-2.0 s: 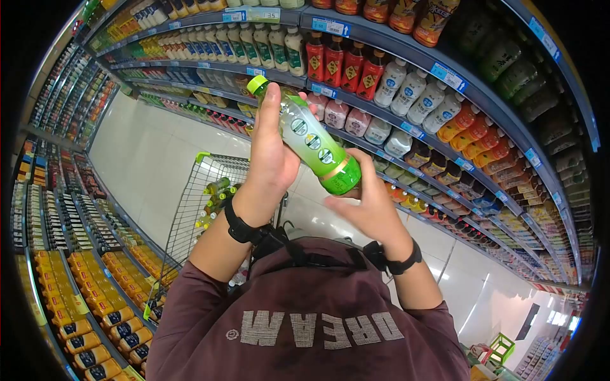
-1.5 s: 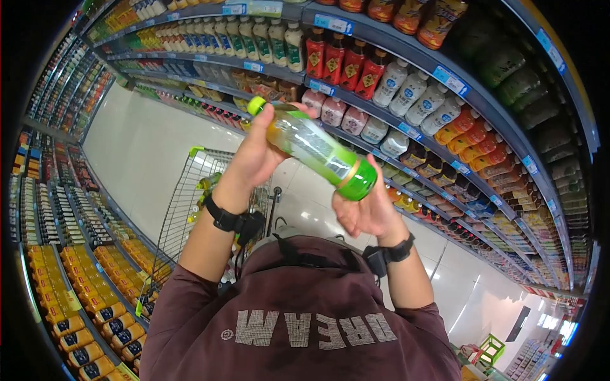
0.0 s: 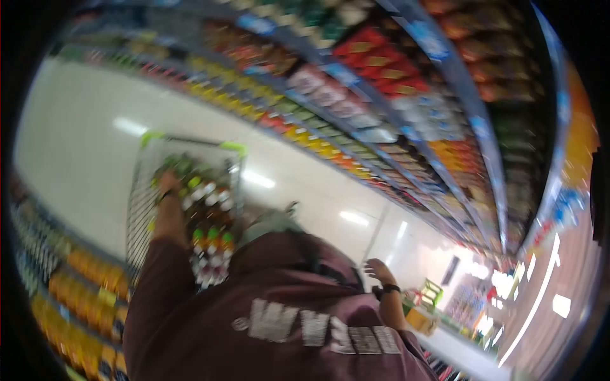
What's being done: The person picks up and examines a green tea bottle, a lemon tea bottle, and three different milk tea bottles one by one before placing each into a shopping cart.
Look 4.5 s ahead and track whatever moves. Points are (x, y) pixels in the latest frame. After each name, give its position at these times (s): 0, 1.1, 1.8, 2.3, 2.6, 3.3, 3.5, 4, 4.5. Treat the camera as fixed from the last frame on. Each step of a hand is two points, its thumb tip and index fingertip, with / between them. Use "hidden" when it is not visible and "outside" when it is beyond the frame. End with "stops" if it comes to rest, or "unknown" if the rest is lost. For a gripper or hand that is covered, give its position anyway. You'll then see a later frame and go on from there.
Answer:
lemon iced tea bottle with yellow cap: (507, 90) (528, 110) (472, 213) (467, 223) (460, 214) (461, 223) (450, 215) (465, 206) (442, 183)
left hand: (177, 177)/(172, 169) (251, 197)/(246, 193) (498, 195)/(491, 178) (486, 211)/(486, 194) (482, 194)/(473, 182) (488, 197)/(486, 178) (487, 190)/(486, 170) (493, 152)/(494, 147) (460, 132)/(457, 130)
right hand: (370, 261)/(366, 262) (526, 118)/(529, 115) (469, 219)/(452, 220) (463, 212)/(456, 239) (446, 239)/(458, 209) (467, 221)/(429, 254) (451, 215)/(430, 210) (475, 217)/(434, 227) (432, 223)/(447, 183)

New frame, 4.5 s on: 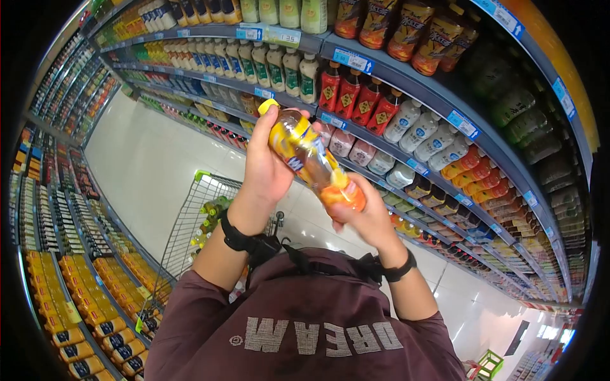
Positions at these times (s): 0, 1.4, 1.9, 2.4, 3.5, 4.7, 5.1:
lemon iced tea bottle with yellow cap: (313, 160) (243, 209) (244, 215) hidden hidden hidden hidden
lemon iced tea bottle with yellow cap: (436, 42) (436, 42) (436, 42) (436, 42) (440, 38) (352, 153) (277, 182)
left hand: (267, 107)/(297, 109) (222, 201)/(231, 205) (250, 208)/(247, 202) (264, 214)/(269, 203) (257, 249)/(251, 245) (234, 247)/(236, 241) (245, 145)/(286, 131)
right hand: (328, 209)/(347, 168) (333, 222)/(334, 206) (377, 294)/(380, 296) (380, 282)/(381, 285) (431, 38)/(452, 37) (368, 150)/(338, 146) (289, 159)/(250, 181)

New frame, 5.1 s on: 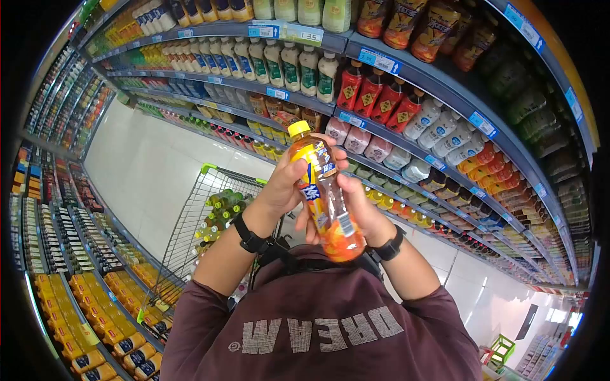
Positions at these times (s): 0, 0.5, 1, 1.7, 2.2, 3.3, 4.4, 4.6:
lemon iced tea bottle with yellow cap: (324, 193) (322, 173) (321, 166) (301, 173) (291, 182) (262, 205) hidden hidden
left hand: (298, 159)/(331, 139) (262, 125)/(312, 110) (263, 118)/(300, 113) (261, 141)/(278, 136) (248, 156)/(267, 169) (256, 207)/(261, 194) (238, 210)/(236, 201) (238, 206)/(237, 197)
right hand: (343, 172)/(296, 195) (365, 194)/(322, 194) (353, 210)/(336, 191) (319, 212)/(331, 187) (342, 179)/(320, 196) (373, 309)/(372, 311) (424, 24)/(459, 28) (423, 21)/(452, 23)

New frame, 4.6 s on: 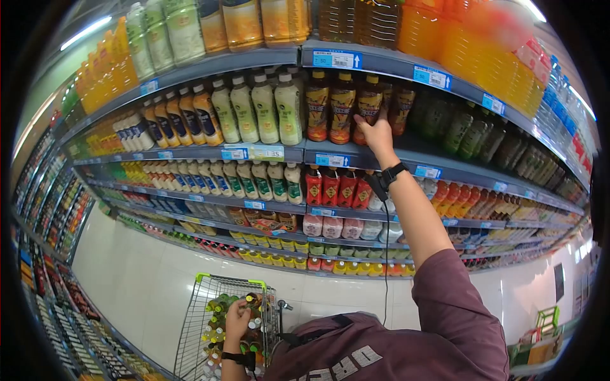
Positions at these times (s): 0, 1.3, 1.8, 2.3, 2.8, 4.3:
lemon iced tea bottle with yellow cap: (368, 110) (330, 280) (324, 274) (292, 268) (217, 284) (237, 296)
left hand: (248, 310)/(245, 302) (267, 272)/(306, 251) (267, 257)/(294, 243) (240, 244)/(261, 236) (202, 273)/(207, 277) (244, 291)/(241, 285)
right hand: (357, 116)/(378, 105) (377, 270)/(349, 288) (368, 270)/(349, 292) (326, 287)/(318, 271) (321, 265)/(323, 253) (383, 238)/(387, 232)

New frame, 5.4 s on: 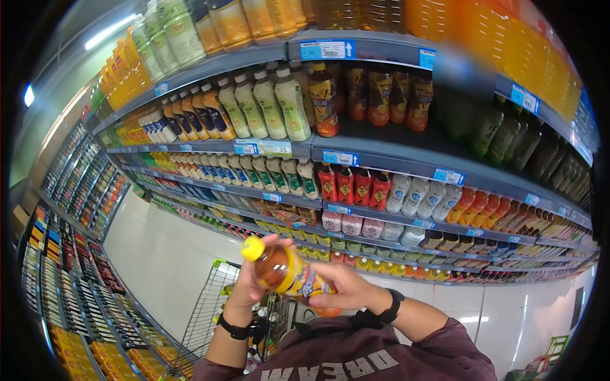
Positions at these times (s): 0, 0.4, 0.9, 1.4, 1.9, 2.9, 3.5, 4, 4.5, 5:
lemon iced tea bottle with yellow cap: (294, 276) (308, 264) (313, 286) (316, 285) (286, 266) (232, 281) hidden hidden hidden hidden
lemon iced tea bottle with yellow cap: (324, 101) (324, 101) (324, 101) (324, 101) (324, 101) (324, 101) (324, 101) (324, 101) (322, 103) (277, 263)
left hand: (257, 296)/(273, 233) (281, 243)/(286, 227) (259, 263)/(292, 246) (266, 262)/(295, 249) (233, 242)/(255, 233) (237, 273)/(234, 271) (240, 283)/(238, 276) (235, 286)/(230, 277) (252, 316)/(245, 309) (252, 283)/(253, 252)
right hand: (308, 303)/(300, 272) (331, 294)/(345, 257) (356, 284)/(328, 299) (363, 281)/(331, 302) (324, 269)/(302, 283) (328, 282)/(334, 283) (323, 257)/(330, 254) (310, 121)/(327, 109) (315, 119)/(327, 99) (294, 270)/(290, 245)

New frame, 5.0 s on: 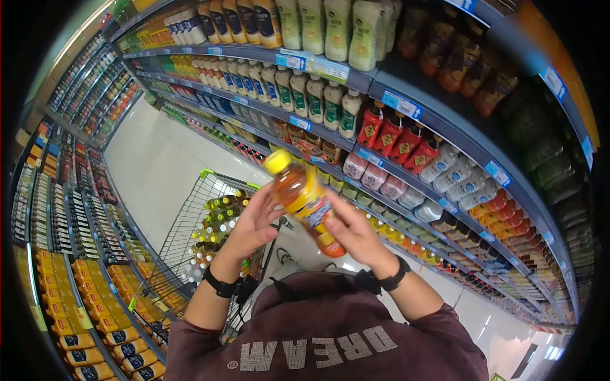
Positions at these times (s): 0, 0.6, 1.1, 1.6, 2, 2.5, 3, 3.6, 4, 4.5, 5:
lemon iced tea bottle with yellow cap: (307, 204) (286, 207) (270, 216) (274, 214) (275, 212) (273, 198) (210, 182) (223, 193) hidden hidden hidden
left hand: (273, 227)/(279, 183) (278, 200)/(271, 169) (198, 203)/(236, 170) (211, 181)/(244, 169) (227, 178)/(249, 173) (227, 164)/(250, 167) (188, 166)/(197, 172) (227, 186)/(224, 185) (238, 192)/(237, 187) (225, 188)/(225, 185) (225, 214)/(223, 207)
right hand: (328, 220)/(328, 186) (307, 255)/(317, 206) (316, 215)/(282, 231) (314, 225)/(299, 217) (295, 239)/(301, 212) (296, 207)/(298, 194) (287, 173)/(289, 175) (308, 183)/(311, 186) (319, 183)/(326, 183) (366, 104)/(381, 94) (346, 33)/(372, 21)

